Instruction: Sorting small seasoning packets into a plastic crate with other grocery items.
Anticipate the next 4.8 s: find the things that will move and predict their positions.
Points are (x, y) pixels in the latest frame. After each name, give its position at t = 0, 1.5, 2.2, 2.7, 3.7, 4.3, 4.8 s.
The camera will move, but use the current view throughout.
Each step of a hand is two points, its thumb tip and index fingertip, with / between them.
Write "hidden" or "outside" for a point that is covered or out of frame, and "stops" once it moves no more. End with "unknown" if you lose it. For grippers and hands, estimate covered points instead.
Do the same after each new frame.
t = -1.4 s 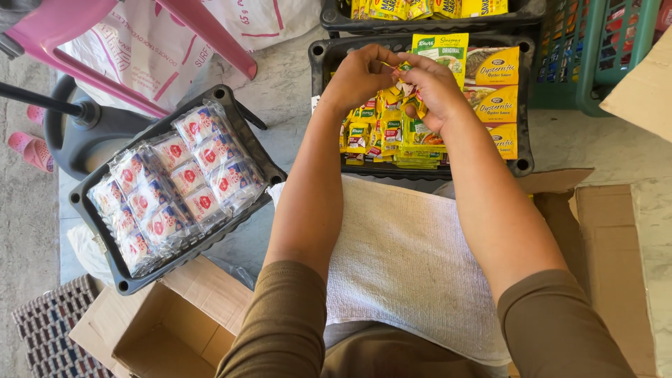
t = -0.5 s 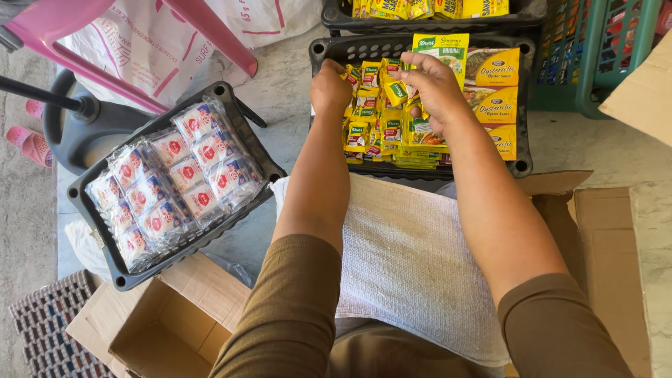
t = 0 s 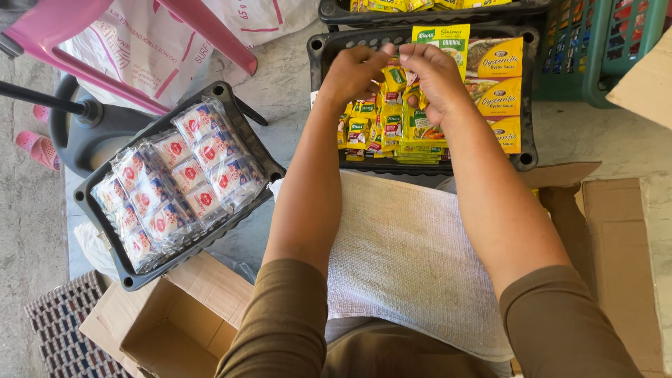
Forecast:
handful of yellow Knorr cube packets: (399, 80) (382, 108) (383, 109) (383, 92) hidden hidden hidden
left hand: (387, 50)/(379, 66) (361, 70)/(360, 63) (345, 113)/(343, 103) (380, 83)/(377, 70) (359, 125)/(354, 111) (397, 76)/(390, 70) (657, 194)/outside
right hand: (405, 59)/(402, 52) (375, 99)/(370, 75) (370, 77)/(373, 75) (386, 53)/(371, 63) (389, 55)/(378, 57) (421, 62)/(418, 54) (659, 241)/(660, 232)

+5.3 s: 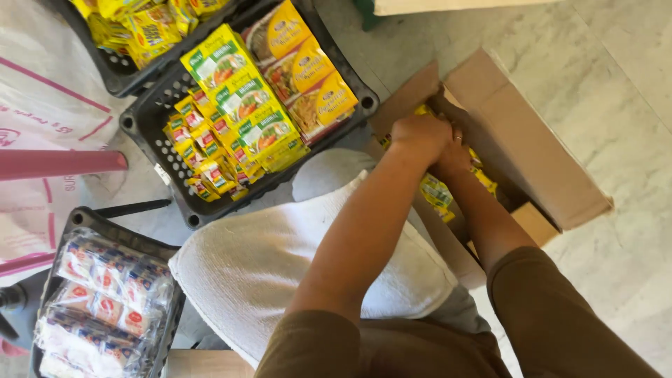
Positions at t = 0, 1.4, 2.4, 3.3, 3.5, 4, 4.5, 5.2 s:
handful of yellow Knorr cube packets: (472, 163) (471, 151) (75, 225) (71, 211) (74, 210) (84, 206) (94, 196) (97, 197)
small yellow Knorr cube packet: hidden hidden hidden (58, 138) (58, 145) (108, 134) (123, 156) (126, 162)
left hand: (438, 137)/(433, 133) (450, 162)/(454, 125) (179, 155)/(126, 104) (92, 128)/(91, 112) (90, 135)/(83, 111) (137, 138)/(128, 132) (130, 167)/(127, 154) (128, 167)/(127, 158)
right hand: (425, 150)/(432, 130) (466, 152)/(472, 135) (184, 132)/(168, 122) (167, 126)/(148, 121) (159, 117)/(150, 118) (153, 112)/(156, 115) (158, 109)/(163, 111) (155, 114)/(158, 115)

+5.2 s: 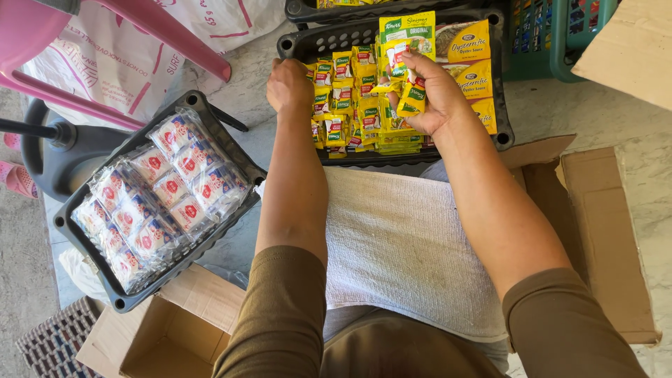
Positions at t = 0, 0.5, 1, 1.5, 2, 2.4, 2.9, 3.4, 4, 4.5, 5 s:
handful of yellow Knorr cube packets: (406, 86) (406, 97) (400, 96) (400, 95) (408, 92) (405, 96) (405, 92) (407, 92) (407, 89) (388, 96) (394, 74)
small yellow Knorr cube packet: hidden (378, 53) (317, 83) (320, 91) hidden hidden hidden hidden hidden hidden hidden
small yellow Knorr cube packet: hidden hidden hidden hidden (381, 84) (377, 91) (341, 44) (327, 87) (313, 101) hidden hidden
small yellow Knorr cube packet: hidden hidden hidden hidden hidden hidden hidden hidden hidden (383, 71) (309, 54)
left hand: (300, 76)/(305, 69) (387, 64)/(382, 53) (309, 76)/(314, 72) (308, 90)/(313, 80) (373, 64)/(370, 69) (391, 85)/(383, 80) (349, 56)/(346, 48) (334, 94)/(320, 76) (408, 78)/(396, 73) (394, 83)/(385, 60) (321, 60)/(307, 46)
right hand: (406, 53)/(397, 55) (397, 54)/(383, 60) (396, 55)/(387, 57) (395, 55)/(385, 57) (403, 53)/(395, 50) (399, 57)/(398, 52) (399, 55)/(399, 51) (403, 54)/(401, 50) (413, 47)/(401, 47) (399, 55)/(380, 49) (394, 70)/(398, 39)

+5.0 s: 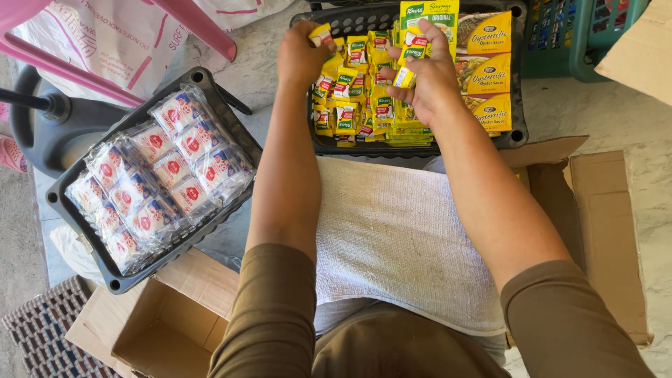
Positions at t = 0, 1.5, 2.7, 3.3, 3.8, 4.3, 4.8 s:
handful of yellow Knorr cube packets: (410, 63) (395, 84) hidden hidden hidden hidden hidden
small yellow Knorr cube packet: (416, 47) (356, 32) (335, 73) (331, 67) hidden hidden hidden
left hand: (334, 45)/(319, 29) (368, 46)/(363, 32) (342, 85)/(345, 65) (328, 72)/(328, 52) (362, 48)/(360, 30) (597, 113)/(611, 103) (568, 214)/(567, 213)
right hand: (410, 59)/(416, 26) (388, 66)/(385, 51) (397, 52)/(401, 46) (395, 54)/(398, 46) (414, 52)/(415, 46) (646, 148)/(651, 144) (517, 263)/(550, 269)

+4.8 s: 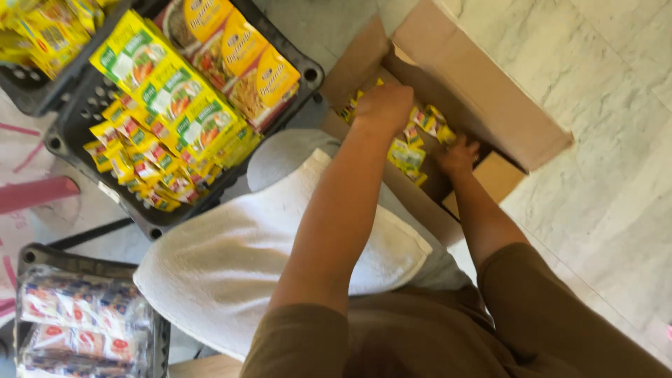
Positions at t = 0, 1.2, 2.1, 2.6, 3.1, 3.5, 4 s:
green and yellow Knorr sinigang sachet: (406, 156) hidden (171, 94) (190, 90) (194, 90) (170, 81) (170, 81)
left hand: (396, 109)/(398, 106) (379, 93)/(382, 77) (87, 138)/(54, 126) (129, 138)/(98, 130) (123, 138)/(94, 132) (169, 85)/(151, 77) (395, 100)/(396, 95)
right hand: (427, 155)/(457, 134) (389, 80)/(378, 80) (117, 103)/(130, 105) (144, 100)/(153, 94) (134, 80)/(145, 78) (331, 35)/(337, 41) (443, 130)/(450, 135)

